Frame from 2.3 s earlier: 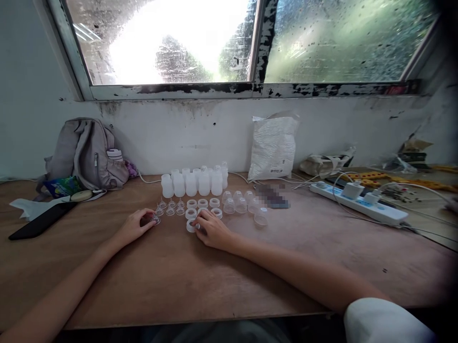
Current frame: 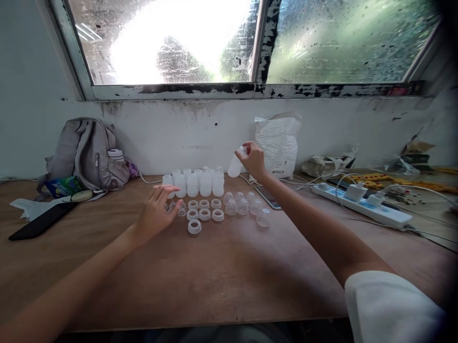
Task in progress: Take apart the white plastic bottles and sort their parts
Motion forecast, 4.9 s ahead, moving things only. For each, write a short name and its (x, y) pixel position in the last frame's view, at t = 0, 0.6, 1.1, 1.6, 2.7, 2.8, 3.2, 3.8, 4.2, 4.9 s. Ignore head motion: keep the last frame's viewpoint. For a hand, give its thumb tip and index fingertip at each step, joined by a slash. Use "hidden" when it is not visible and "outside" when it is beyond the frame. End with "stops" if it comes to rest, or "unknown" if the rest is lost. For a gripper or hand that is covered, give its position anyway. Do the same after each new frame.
white plastic bottle: (235, 166) (218, 178) (212, 186) (204, 196) (197, 200) (198, 199) (205, 203) (208, 207) (207, 208) (201, 203)
clear dome cap: (243, 152) (242, 167) (230, 177) (226, 191) (252, 218) stops
white screw ring: (241, 155) (230, 171) hidden hidden (205, 197) (206, 196) (214, 202) (217, 206) (216, 207) (211, 202)
clear silicone nipple: hidden hidden hidden hidden (212, 195) (213, 194) (221, 203) hidden hidden hidden
left hand: (176, 206)/(177, 196) (214, 188)/(213, 175) (210, 198)/(210, 185) (203, 215)/(207, 206) (201, 214)/(200, 201) (202, 213)/(200, 201) (202, 214)/(206, 203) (204, 215)/(210, 207) (204, 218)/(208, 212) (197, 217)/(201, 209)
right hand: (236, 155)/(241, 150) (224, 165)/(227, 172) (218, 168)/(231, 182) (216, 179)/(228, 191) (246, 218)/(251, 211) (248, 218)/(251, 210) (230, 213)/(227, 199) (216, 222)/(218, 215) (218, 215)/(216, 205) (210, 204)/(209, 197)

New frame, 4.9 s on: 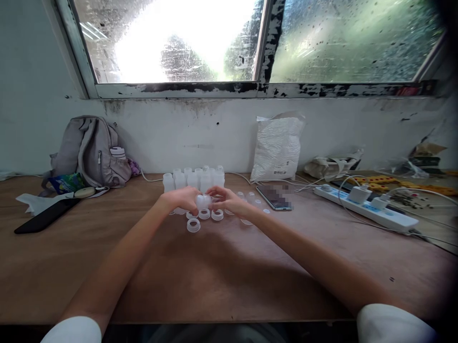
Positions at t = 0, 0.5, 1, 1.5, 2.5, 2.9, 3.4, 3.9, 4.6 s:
white plastic bottle: (200, 202) (199, 202) (197, 199) (195, 204) (200, 194) (232, 175) (229, 181) (225, 179) (226, 180)
white screw ring: (208, 201) (207, 202) (208, 198) (207, 202) (208, 229) stops
clear silicone nipple: hidden hidden (213, 197) (211, 206) (208, 225) (208, 225) (208, 225) (208, 225) (208, 229)
left hand: (195, 215)/(199, 208) (196, 215)/(201, 208) (196, 214)/(201, 204) (198, 214)/(203, 205) (207, 205)/(206, 184) (209, 210)/(211, 197) (211, 233)/(212, 222) (211, 234)/(211, 225) (210, 238)/(209, 224)
right hand: (208, 203)/(207, 196) (208, 201)/(206, 196) (209, 205)/(206, 194) (206, 199)/(205, 197) (210, 193)/(211, 187) (235, 167)/(240, 168) (231, 175)/(231, 173) (230, 176)/(227, 170) (214, 235)/(208, 226)

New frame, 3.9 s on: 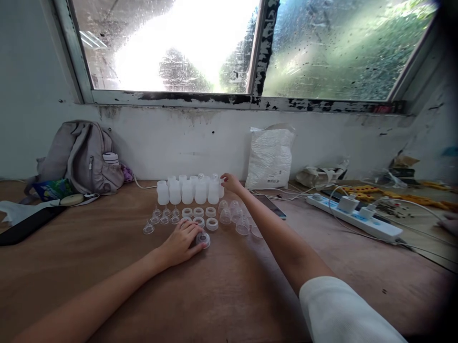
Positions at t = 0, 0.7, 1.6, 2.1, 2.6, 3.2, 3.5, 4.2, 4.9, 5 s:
white screw ring: (203, 240) (201, 242) (199, 248) (201, 258) stops
clear silicone nipple: (203, 236) (202, 241) (202, 248) (204, 258) (207, 256) stops
left hand: (206, 246)/(205, 236) (204, 250)/(204, 235) (205, 257)/(202, 243) (208, 267)/(200, 255) (210, 266)/(202, 251) (208, 266)/(200, 252) (211, 270)/(203, 252) (207, 265)/(208, 248) (205, 272)/(210, 251) (205, 270)/(210, 249)
right hand: (225, 184)/(222, 179) (208, 247)/(203, 238) (207, 252)/(207, 247) (208, 259)/(209, 261) (211, 256)/(209, 250) (210, 259)/(209, 253) (211, 259)/(212, 254) (208, 252)/(210, 248) (208, 254)/(209, 250) (209, 255)/(208, 249)

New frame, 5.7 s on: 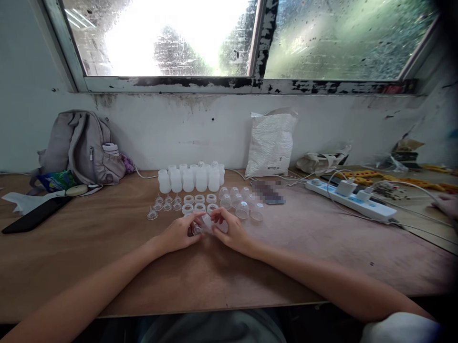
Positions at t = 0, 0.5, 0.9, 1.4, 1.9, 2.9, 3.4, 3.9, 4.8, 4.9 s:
clear silicone nipple: (198, 228) (188, 216) (186, 211) (172, 200) (169, 214) (168, 211) (165, 213) stops
left hand: (202, 235)/(207, 215) (195, 215)/(196, 209) (192, 211)/(192, 208) (177, 198)/(175, 200) (180, 226)/(182, 218) (169, 209)/(169, 210) (168, 209)/(166, 211) (166, 214)/(164, 213) (168, 210)/(164, 210) (169, 207)/(166, 203)
right hand: (214, 228)/(212, 218) (213, 236)/(209, 233) (212, 231)/(204, 226) (212, 231)/(204, 225) (211, 231)/(204, 225) (212, 231)/(204, 225) (212, 231)/(204, 225) (212, 231)/(204, 225) (215, 167)/(215, 159) (215, 168)/(217, 162)

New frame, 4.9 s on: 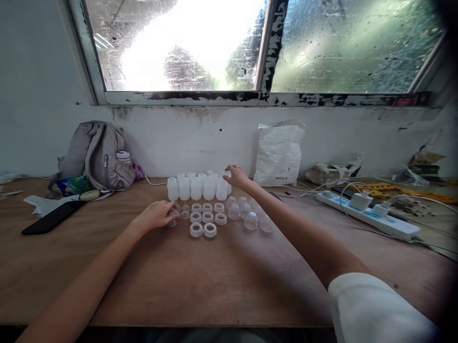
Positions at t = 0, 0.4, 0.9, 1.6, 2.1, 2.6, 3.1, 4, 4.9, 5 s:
white plastic bottle: (222, 190) (223, 190) (214, 223) (217, 245) (215, 239) (212, 240) (208, 245) (198, 242) (207, 246) (211, 250)
clear dome cap: (225, 174) (229, 174) (240, 204) (238, 251) (234, 241) (233, 240) (234, 242) (244, 209) (241, 219) (241, 219)
white screw ring with nipple: hidden (227, 179) (233, 207) (232, 249) (229, 246) (227, 244) (225, 241) (217, 232) (227, 241) (230, 246)
left hand: (178, 215)/(175, 211) (180, 208)/(181, 205) (218, 239)/(210, 210) (210, 242)/(217, 234) (204, 239)/(207, 232) (207, 248)/(206, 238) (210, 261)/(208, 253) (202, 249)/(207, 250) (213, 260)/(211, 256) (217, 265)/(214, 257)
right hand: (224, 177)/(225, 171) (225, 176)/(227, 171) (240, 204)/(239, 195) (231, 269)/(228, 261) (230, 248)/(223, 235) (229, 244)/(219, 229) (226, 249)/(219, 232) (241, 216)/(243, 202) (229, 249)/(220, 233) (228, 258)/(220, 239)

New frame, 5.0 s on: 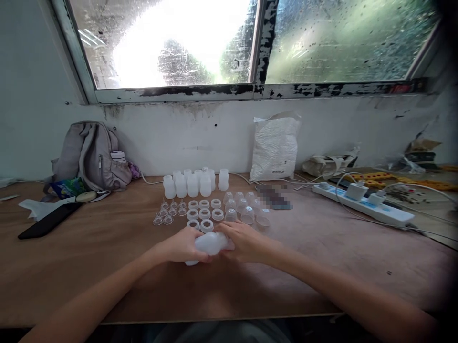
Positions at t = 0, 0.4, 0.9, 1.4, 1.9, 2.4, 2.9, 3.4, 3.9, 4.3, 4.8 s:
white plastic bottle: (205, 246) (213, 243) (210, 234) (215, 238) (215, 238) (209, 229) (200, 242) (206, 232) (205, 231) (205, 232) (207, 219)
white screw ring with nipple: (225, 241) (229, 246) (224, 240) (228, 242) (227, 241) (224, 230) (219, 229) (227, 235) (227, 231) (227, 230) (232, 215)
left hand: (212, 261)/(210, 252) (208, 245)/(211, 232) (205, 226)/(207, 224) (207, 227)/(205, 228) (204, 229)/(204, 231) (203, 241)/(201, 235) (209, 248)/(214, 233) (206, 223)/(203, 223) (204, 220)/(202, 222) (205, 222)/(205, 225) (209, 225)/(208, 223)
right hand: (223, 253)/(215, 235) (229, 268)/(228, 262) (222, 260)/(228, 252) (226, 260)/(230, 250) (224, 258)/(225, 247) (228, 232)/(222, 224) (222, 239)/(217, 225) (225, 228)/(222, 230) (226, 226)/(225, 226) (225, 233)/(226, 224) (231, 223)/(232, 211)

